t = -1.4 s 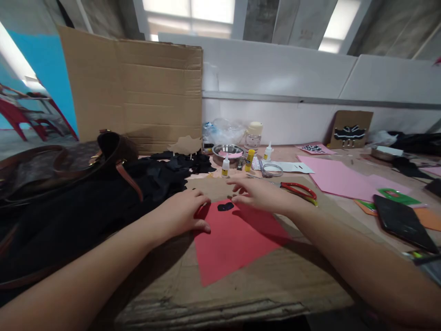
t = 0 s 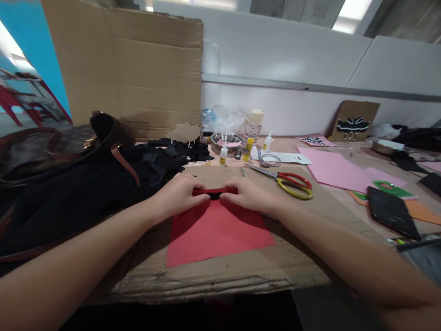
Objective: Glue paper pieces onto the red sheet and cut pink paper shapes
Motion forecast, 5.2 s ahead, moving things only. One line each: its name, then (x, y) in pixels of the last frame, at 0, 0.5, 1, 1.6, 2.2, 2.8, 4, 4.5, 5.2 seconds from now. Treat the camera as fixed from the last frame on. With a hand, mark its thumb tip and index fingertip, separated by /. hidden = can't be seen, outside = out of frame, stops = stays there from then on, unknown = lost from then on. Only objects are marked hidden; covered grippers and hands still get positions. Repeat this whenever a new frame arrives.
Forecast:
red paper sheet: (218, 227) (218, 228) (219, 232) (235, 216) (217, 239) (215, 234) (215, 240) stops
left hand: (208, 196)/(202, 200) (210, 196)/(202, 201) (211, 196)/(203, 201) (208, 204)/(202, 212) (211, 198)/(207, 206) (207, 201)/(202, 206) (213, 199)/(202, 207) (212, 199)/(200, 207) (210, 204)/(202, 212)
right hand: (222, 197)/(223, 201) (220, 196)/(220, 200) (219, 195)/(222, 203) (244, 195)/(243, 207) (217, 189)/(210, 166) (214, 206)/(217, 210) (217, 206)/(230, 206) (217, 203)/(228, 206) (217, 206)/(225, 206)

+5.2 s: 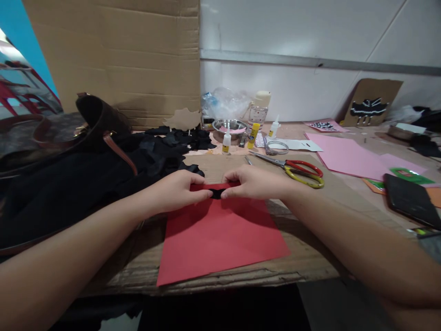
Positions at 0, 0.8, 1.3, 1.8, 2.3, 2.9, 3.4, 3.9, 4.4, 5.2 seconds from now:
red paper sheet: (220, 233) (220, 235) (223, 235) (235, 213) (232, 208) (232, 208) (232, 208) (232, 208) (232, 208) (265, 215)
pink paper cutout with three prongs: (229, 131) (229, 131) (229, 131) (229, 131) (229, 131) (229, 131) (225, 126) (217, 128) (193, 136) (196, 150)
small black cutout piece: (218, 194) (216, 195) (223, 194) (228, 184) stops
left hand: (213, 194)/(205, 202) (209, 194)/(203, 200) (212, 187)/(203, 199) (205, 175)/(194, 186) (207, 179)/(201, 173) (208, 198)/(210, 196) (211, 200)/(211, 195) (206, 166)/(204, 163) (194, 134)/(192, 136) (196, 145)/(192, 145)
right hand: (221, 196)/(230, 196) (219, 193)/(224, 198) (216, 186)/(228, 196) (239, 177)/(243, 182) (241, 156)/(242, 163) (228, 124)/(230, 121) (223, 127)/(225, 125) (218, 121)/(213, 116) (225, 169)/(217, 154) (254, 177)/(246, 175)

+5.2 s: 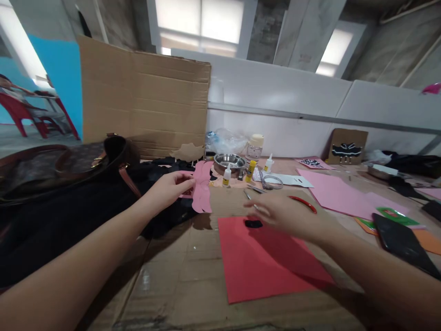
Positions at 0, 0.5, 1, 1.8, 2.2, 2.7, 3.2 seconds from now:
pink paper cutout with three prongs: (202, 187) (202, 180) (199, 176) (212, 185) (232, 201) (253, 227) (245, 236)
left hand: (202, 182)/(198, 181) (200, 175)/(195, 175) (196, 171)/(193, 171) (212, 186)/(210, 187) (233, 200)/(230, 198) (261, 319)/(266, 263) (237, 324)/(247, 275)
right hand: (253, 214)/(245, 211) (284, 202)/(272, 192) (293, 208)/(276, 195) (284, 197)/(280, 192) (244, 219)/(244, 225) (262, 216)/(275, 226) (254, 226)/(266, 235)

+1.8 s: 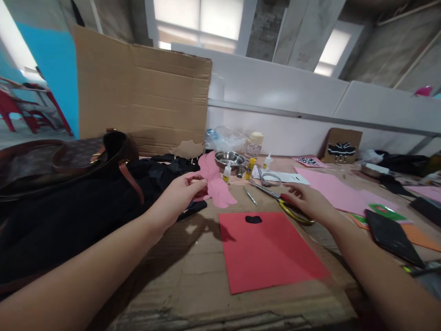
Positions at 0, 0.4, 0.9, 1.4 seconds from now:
pink paper cutout with three prongs: (214, 181) (233, 197) (253, 222) (246, 231)
left hand: (214, 182)/(212, 183) (235, 196)/(232, 195) (263, 307)/(267, 256) (240, 312)/(248, 267)
right hand: (283, 194)/(279, 189) (246, 214)/(246, 220) (262, 211)/(274, 221) (255, 221)/(266, 230)

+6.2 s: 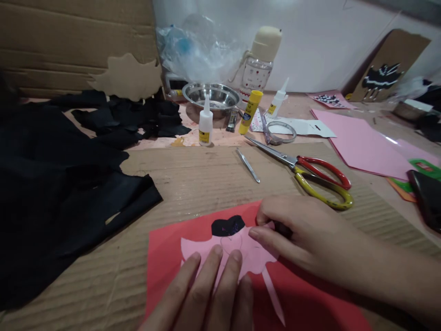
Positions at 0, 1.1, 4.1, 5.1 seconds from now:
left hand: (240, 314)/(245, 272) (235, 320)/(245, 277) outside/(244, 281) unknown
right hand: (251, 228)/(270, 239) (253, 228)/(272, 240) (255, 225)/(275, 241) (256, 229)/(280, 244)

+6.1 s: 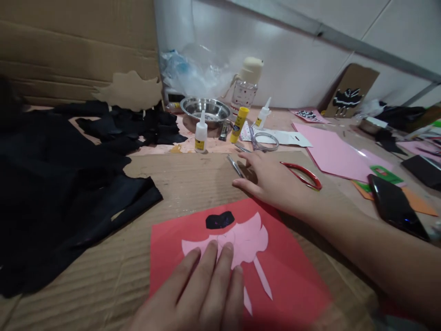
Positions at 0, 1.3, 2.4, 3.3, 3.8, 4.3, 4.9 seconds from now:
metal tweezers: (235, 166) (234, 229) (233, 227) (244, 217) (257, 204) (251, 247) (236, 179)
small black cutout piece: (227, 219) (227, 219) (227, 219) (230, 218) (243, 204) (229, 229) (219, 209)
right hand: (237, 179)/(237, 161) (256, 238)/(255, 246) (255, 238)/(253, 244) (261, 221)/(257, 226) (273, 213)/(270, 211) (288, 281)/(256, 258) (250, 122)/(255, 108)

